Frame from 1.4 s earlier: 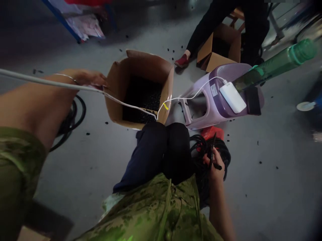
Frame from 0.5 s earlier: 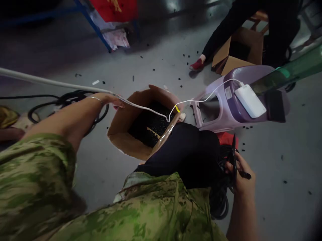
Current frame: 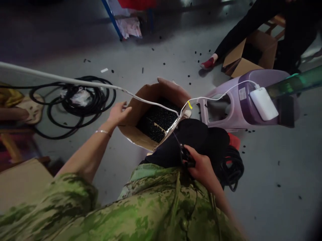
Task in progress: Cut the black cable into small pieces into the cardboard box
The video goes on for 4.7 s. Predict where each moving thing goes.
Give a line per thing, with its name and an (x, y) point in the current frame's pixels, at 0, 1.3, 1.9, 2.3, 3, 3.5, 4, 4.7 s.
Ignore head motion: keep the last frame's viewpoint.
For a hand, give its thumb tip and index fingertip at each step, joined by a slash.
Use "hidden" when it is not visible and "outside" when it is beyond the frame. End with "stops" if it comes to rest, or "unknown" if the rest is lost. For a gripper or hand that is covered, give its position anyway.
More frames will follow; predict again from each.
open cardboard box with black pieces: (153, 115) (150, 119) (154, 119) (159, 119) stops
black scissors: (183, 151) (218, 194) (172, 128) (170, 129) (164, 131) (154, 130) (164, 117) (156, 134)
black corrugated cable: (230, 167) (230, 167) (230, 167) (230, 167) (230, 167) (230, 167) (155, 169) (151, 164)
left hand: (131, 109)/(129, 105) (163, 148)/(170, 136) (170, 146)/(173, 143) (157, 144)/(160, 139) (158, 140)/(161, 138) (150, 137)/(159, 136) (148, 139)/(151, 140) (146, 130)/(145, 130)
right hand: (186, 161)/(184, 146) (216, 196)/(215, 172) (173, 134)/(176, 123) unknown

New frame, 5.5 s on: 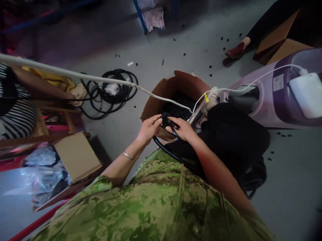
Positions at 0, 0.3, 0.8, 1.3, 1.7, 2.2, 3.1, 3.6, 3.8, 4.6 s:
left hand: (165, 119)/(165, 118) (164, 117)/(164, 116) (164, 117)/(164, 118) (167, 117)/(169, 117) (170, 113)/(169, 116) (163, 114)/(165, 110) (166, 119)/(165, 118) (165, 119)/(163, 120) (165, 118)/(163, 118) (167, 118)/(165, 119)
right hand: (166, 129)/(166, 119) (167, 128)/(166, 123) (167, 128)/(169, 126) (169, 125)/(173, 125) (171, 124)/(174, 123) (169, 124)/(169, 119) (169, 129)/(168, 120) (169, 129)/(171, 127) stops

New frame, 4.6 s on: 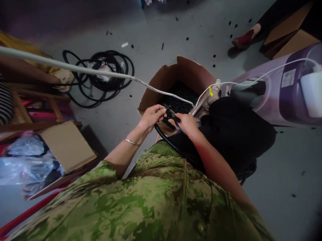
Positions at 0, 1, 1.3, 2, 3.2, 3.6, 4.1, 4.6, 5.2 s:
right hand: (169, 120)/(173, 119) (168, 120)/(167, 113) (168, 120)/(167, 112) (168, 122)/(166, 113) (168, 122)/(171, 119) (169, 121)/(172, 120) (168, 122)/(173, 120) (170, 120)/(173, 118) (168, 120)/(171, 116)

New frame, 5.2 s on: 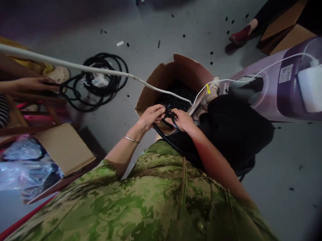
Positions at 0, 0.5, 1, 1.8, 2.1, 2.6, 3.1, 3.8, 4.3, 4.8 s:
black corrugated cable: (160, 133) (160, 133) (161, 131) (166, 127) (165, 127) (164, 128) (156, 124) (158, 133) stops
left hand: (168, 109)/(164, 112) (166, 109)/(163, 111) (166, 106)/(164, 109) (162, 102)/(164, 105) (164, 106)/(167, 109) (156, 106)/(161, 111) (152, 95)/(156, 102) (162, 106)/(162, 105) (162, 107)/(163, 106) (164, 106)/(163, 108)
right hand: (167, 119)/(170, 115) (167, 118)/(168, 116) (170, 117)/(172, 117) (168, 112)/(168, 114) (170, 115)/(173, 113) (168, 118)/(173, 113) stops

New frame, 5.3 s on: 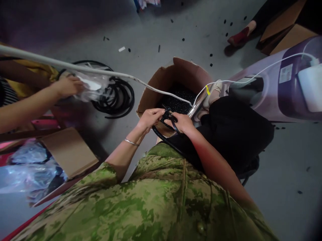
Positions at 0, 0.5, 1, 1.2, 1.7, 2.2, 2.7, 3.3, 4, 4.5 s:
right hand: (165, 121)/(169, 118) (166, 120)/(171, 120) (167, 120)/(171, 118) (166, 119)/(170, 115) (168, 117)/(172, 116) (167, 118)/(169, 114) (164, 119)/(164, 113) (165, 122)/(164, 116) (165, 121)/(168, 118) (164, 121)/(166, 116)

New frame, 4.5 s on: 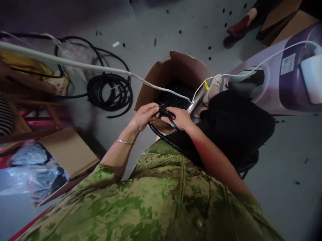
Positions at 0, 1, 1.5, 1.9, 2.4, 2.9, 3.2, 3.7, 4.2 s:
black corrugated cable: (157, 133) (159, 131) (159, 132) (160, 131) (168, 130) (167, 128) (159, 121) (157, 132) (155, 139)
left hand: (162, 108)/(158, 112) (163, 108)/(162, 112) (164, 109)/(163, 113) (161, 104)/(163, 108) (162, 117)/(164, 115) (152, 101)/(159, 105) (139, 91)/(149, 96) (165, 112)/(166, 108) (169, 117)/(169, 107)
right hand: (162, 118)/(164, 113) (164, 119)/(169, 117) (164, 117)/(168, 116) (165, 114)/(170, 113) (166, 112)/(170, 113) (166, 113)/(170, 113) (166, 117)/(170, 112) (167, 116)/(170, 109) (168, 113)/(166, 107)

